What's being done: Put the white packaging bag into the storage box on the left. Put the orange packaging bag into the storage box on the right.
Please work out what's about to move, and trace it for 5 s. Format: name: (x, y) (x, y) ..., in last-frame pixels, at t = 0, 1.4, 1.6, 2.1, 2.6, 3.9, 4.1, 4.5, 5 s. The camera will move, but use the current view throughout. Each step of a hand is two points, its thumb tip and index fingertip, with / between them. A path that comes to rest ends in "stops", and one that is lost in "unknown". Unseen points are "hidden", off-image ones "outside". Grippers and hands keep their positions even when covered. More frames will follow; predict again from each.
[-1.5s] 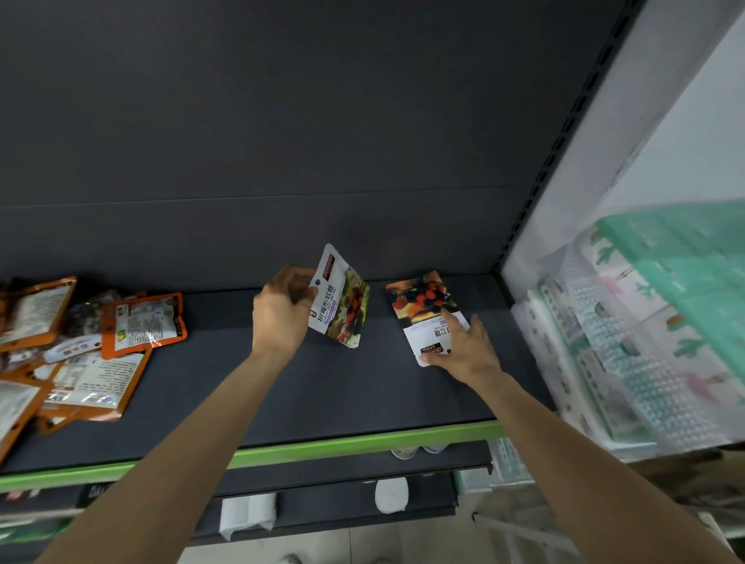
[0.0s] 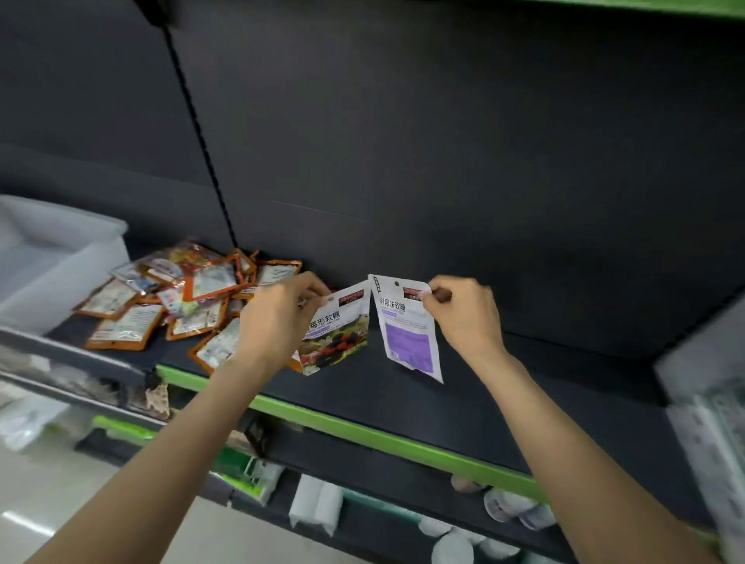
white fruit-print candy pouch: (335, 328) outside outside outside outside outside stops
white and purple candy pouch: (406, 327) outside outside outside outside outside stops
left hand: (322, 294)/(327, 295) outside outside outside outside outside outside outside (110, 268)/(131, 254)
right hand: (427, 290)/(428, 298) outside outside outside outside outside outside outside/(23, 262) (150, 285)/(178, 258)

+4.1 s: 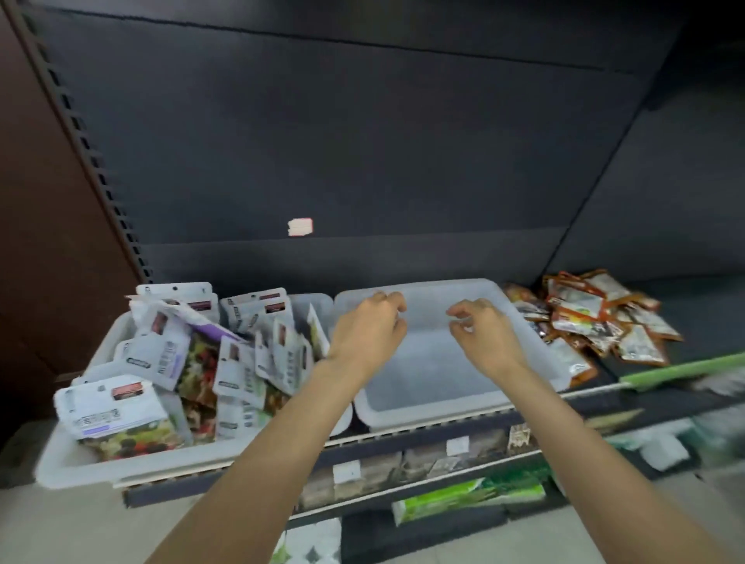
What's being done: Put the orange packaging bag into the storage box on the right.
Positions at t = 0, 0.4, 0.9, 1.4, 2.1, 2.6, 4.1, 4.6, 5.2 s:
bright orange candy pouch: hidden (527, 300) (527, 300) (537, 302) (533, 287) (455, 310) (476, 308) stops
orange pouch with colorful candy front: hidden (588, 303) (588, 303) (593, 298) (586, 278) (490, 305) (474, 289) stops
orange pouch with colorful candy front: hidden hidden (582, 332) (582, 332) (582, 332) (582, 332) (601, 350) (609, 353) (650, 333)
dark orange bordered candy pouch: hidden hidden hidden hidden hidden hidden hidden (609, 316) (624, 325)
left hand: (398, 311)/(401, 300) (567, 318)/(561, 311) (576, 313)/(567, 298) (550, 310)/(548, 302) (540, 271)/(541, 271) (453, 297)/(462, 296) (560, 298)/(558, 288) (570, 333)/(558, 309) (604, 319)/(598, 313)
right hand: (454, 320)/(447, 311) (608, 328)/(598, 319) (615, 315)/(611, 289) (613, 306)/(601, 297) (610, 261)/(600, 262) (509, 286)/(499, 287) (594, 321)/(589, 302) (615, 326)/(627, 316) (666, 310)/(662, 301)

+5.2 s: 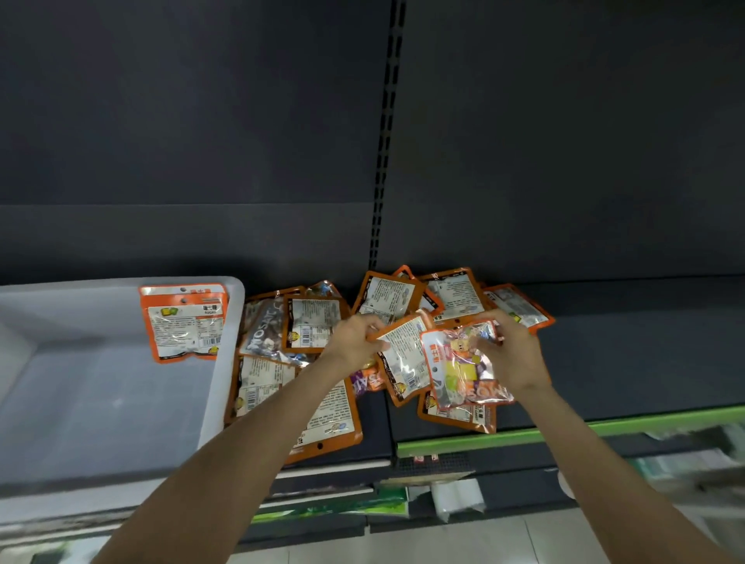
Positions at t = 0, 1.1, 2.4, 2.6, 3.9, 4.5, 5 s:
orange pouch with colorful candy front: (466, 364) (147, 327) (174, 352) (171, 357) (177, 357) stops
dark orange bordered candy pouch: (405, 356) outside (53, 325) (54, 325) (43, 300) stops
dark orange bordered candy pouch: (314, 322) (314, 322) (314, 322) (314, 322) (321, 318) (264, 300) (55, 327)
dark orange bordered candy pouch: (387, 298) (387, 298) (387, 298) (387, 298) (382, 306) (344, 293) (151, 316)
left hand: (386, 341)/(386, 330) outside (32, 333)/(34, 294) (42, 349)/(47, 306) (311, 329)/(291, 279) (223, 269)/(225, 259) outside
right hand: (474, 337)/(474, 322) (167, 291)/(170, 287) (182, 319)/(189, 297) (176, 319)/(185, 294) (387, 322)/(398, 271) (340, 264)/(337, 264) (93, 284)/(95, 279)

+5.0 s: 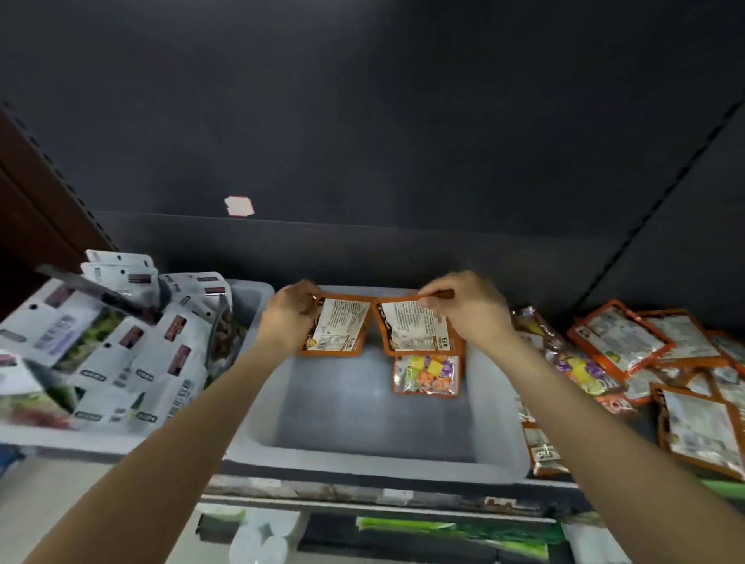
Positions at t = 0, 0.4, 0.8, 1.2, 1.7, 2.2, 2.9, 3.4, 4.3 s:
dark orange bordered candy pouch: (338, 324) (314, 319) (312, 322) (320, 321) (319, 307) stops
dark orange bordered candy pouch: (416, 326) (341, 339) (340, 336) (334, 333) (340, 329) stops
silvery stone candy pouch: (519, 361) (519, 361) (519, 361) (519, 361) (519, 361) (516, 360) (552, 349) (503, 319) (335, 331)
bright orange candy pouch: (620, 338) (620, 338) (620, 338) (620, 338) (620, 338) (629, 342) (622, 341) (582, 321) (410, 377)
left hand: (316, 303)/(321, 299) (299, 298)/(304, 298) (313, 303)/(311, 292) (321, 308)/(323, 285) (517, 332)/(519, 319) (518, 364)/(500, 323) (550, 331)/(544, 319) (483, 306)/(487, 301) (297, 319)/(305, 313)
right hand: (420, 296)/(415, 292) (346, 316)/(345, 311) (349, 309)/(348, 302) (363, 311)/(366, 301) (557, 359)/(547, 344) (605, 374)/(613, 338) (640, 336)/(635, 322) (598, 300)/(588, 297) (431, 353)/(421, 348)

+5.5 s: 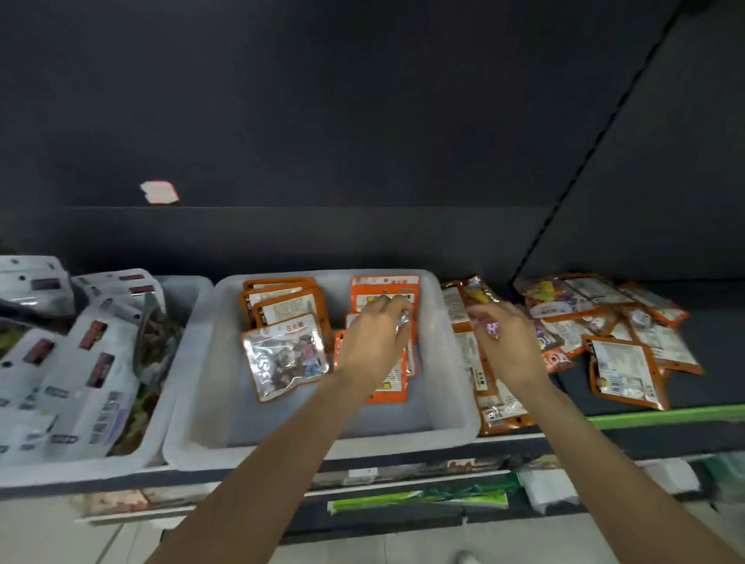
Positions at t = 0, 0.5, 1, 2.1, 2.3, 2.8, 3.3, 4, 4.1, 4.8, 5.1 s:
bright orange candy pouch: (553, 298) (553, 298) (562, 299) (427, 336) (395, 363) (401, 377) (399, 392) stops
silvery stone candy pouch: (597, 291) (597, 291) (605, 291) (509, 294) (482, 304) (447, 319) (313, 353) (307, 363) stops
left hand: (407, 315)/(409, 296) (557, 326)/(547, 305) (555, 322)/(542, 284) (398, 308)/(403, 308) (370, 337)/(374, 338) (376, 350)/(376, 330) (240, 356)/(233, 309) (262, 331)/(257, 302) (303, 321)/(299, 298) (566, 321)/(558, 301) (571, 320)/(566, 293)
right hand: (476, 322)/(468, 308) (604, 317)/(613, 289) (632, 296)/(618, 287) (536, 268)/(529, 270) (506, 281)/(501, 281) (459, 297)/(455, 290) (312, 324)/(306, 319) (337, 319)/(335, 301) (387, 318)/(384, 301) (624, 321)/(628, 292) (641, 320)/(629, 295)

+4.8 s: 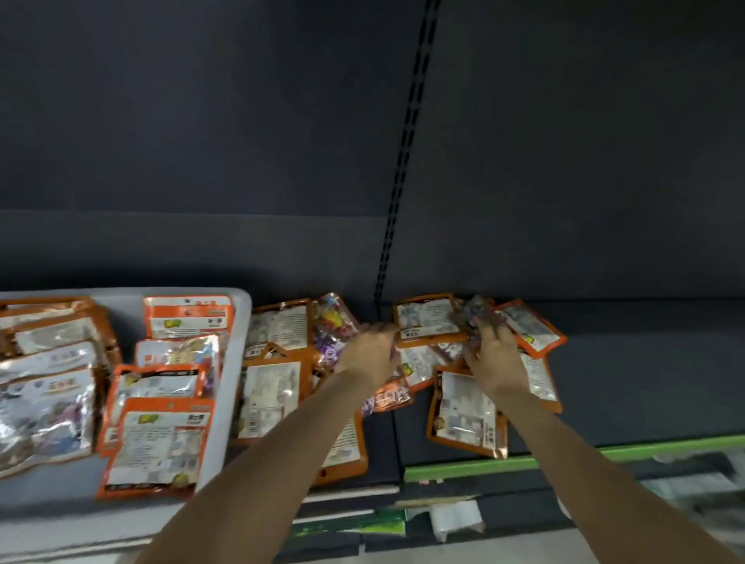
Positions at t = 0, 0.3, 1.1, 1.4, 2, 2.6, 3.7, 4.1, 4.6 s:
silvery stone candy pouch: hidden hidden (325, 313) (145, 329) (72, 418) (78, 408) stops
dark orange bordered candy pouch: (427, 319) (427, 319) (407, 318) (230, 322) (28, 416) outside (29, 457) stops
purple and orange mosaic candy pouch: (382, 390) (382, 390) (382, 390) (382, 390) (382, 390) (382, 390) (382, 390) (389, 368) (397, 375)
silvery stone candy pouch: hidden hidden hidden (456, 325) (456, 325) (456, 325) (456, 325) (456, 325) (436, 336)
left hand: (397, 347)/(398, 323) (419, 343)/(421, 312) (280, 293)/(289, 291) (22, 315)/(50, 313) outside outside (397, 380)/(394, 343) (391, 377)/(387, 357) (390, 334)/(386, 336)
right hand: (470, 345)/(480, 312) (496, 342)/(489, 314) (413, 293)/(412, 288) (227, 294)/(227, 286) (15, 382)/(33, 368) outside/(10, 405) (475, 378)/(477, 346) (454, 355)/(460, 326) (446, 348)/(458, 320)

